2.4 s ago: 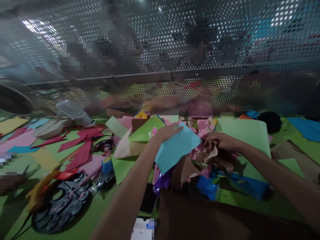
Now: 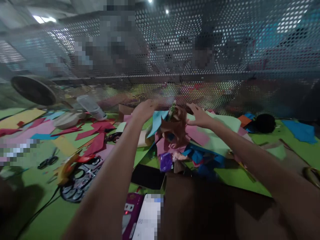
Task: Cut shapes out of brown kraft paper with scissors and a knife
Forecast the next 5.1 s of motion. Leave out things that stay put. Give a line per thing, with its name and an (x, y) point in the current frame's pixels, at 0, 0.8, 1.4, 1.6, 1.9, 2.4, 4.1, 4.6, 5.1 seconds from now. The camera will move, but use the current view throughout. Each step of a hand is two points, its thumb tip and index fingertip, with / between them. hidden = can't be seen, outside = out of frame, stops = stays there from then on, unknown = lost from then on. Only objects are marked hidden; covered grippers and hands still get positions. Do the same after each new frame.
left hand: (155, 105)/(156, 102) outside/(227, 210) outside/(246, 238) outside/(245, 239) outside/(241, 227) (221, 214)/(221, 191) unknown
right hand: (188, 124)/(185, 106) (210, 154)/(200, 141) (185, 175)/(180, 157) (176, 163)/(172, 151) (177, 164)/(172, 147) outside unknown

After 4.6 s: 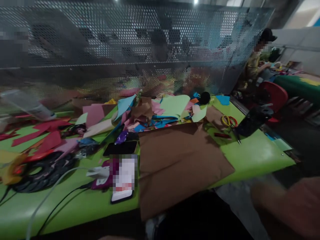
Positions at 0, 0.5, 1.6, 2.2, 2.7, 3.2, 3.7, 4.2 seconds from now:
large brown kraft paper sheet: (180, 167) (180, 167) (191, 160) (193, 155) (188, 162) (190, 163) (190, 165) (193, 166)

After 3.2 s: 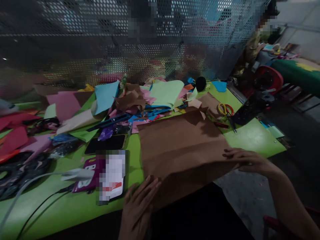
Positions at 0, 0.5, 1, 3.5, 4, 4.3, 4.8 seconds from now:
large brown kraft paper sheet: (185, 157) (185, 157) (186, 159) (178, 163) (165, 74) (146, 53) (185, 143)
left hand: (151, 202)/(160, 184) (165, 221)/(161, 183) (141, 196)/(144, 186) (142, 204)/(147, 189) (72, 108)/(84, 95) unknown
right hand: (240, 170)/(231, 163) (233, 157)/(228, 152) (238, 155)/(239, 158) (244, 150)/(238, 146) (249, 81)/(250, 79) (273, 76)/(261, 74) (228, 143)/(226, 146)

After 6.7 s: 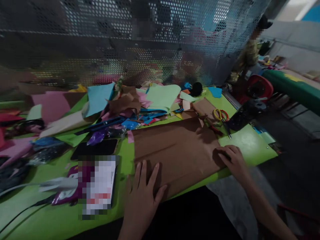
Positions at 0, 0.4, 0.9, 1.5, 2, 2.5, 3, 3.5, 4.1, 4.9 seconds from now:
left hand: (162, 182)/(158, 164) (166, 185)/(175, 170) (168, 188)/(174, 169) (167, 175)/(171, 159) (163, 171)/(168, 155) (157, 172)/(157, 155) (156, 177)/(161, 167) (177, 191)/(172, 169) (177, 191)/(172, 168) (180, 189)/(176, 169)
right hand: (220, 153)/(217, 149) (221, 153)/(213, 147) (200, 168)/(195, 154) (180, 183)/(170, 169) (216, 168)/(211, 153) (221, 161)/(219, 150) (220, 163)/(216, 151) (205, 160)/(199, 150) (148, 150)/(150, 151) (113, 128)/(105, 124)

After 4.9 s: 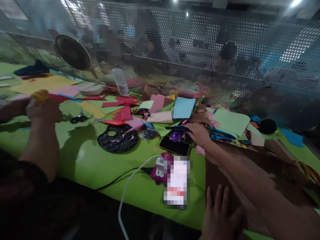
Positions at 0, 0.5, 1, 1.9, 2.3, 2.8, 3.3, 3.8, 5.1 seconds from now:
blue utility knife: (180, 128) (189, 123) outside outside outside outside outside outside outside
left hand: (249, 234)/(247, 206) (253, 239)/(247, 206) (237, 202)/(233, 193) (265, 203)/(272, 196) (280, 215)/(295, 215) (292, 231)/(307, 220) (300, 237)/(310, 222) outside/(311, 223) (279, 215)/(289, 210)
right hand: (189, 132)/(185, 126) (196, 129)/(191, 121) outside outside outside outside outside outside outside/(299, 238)

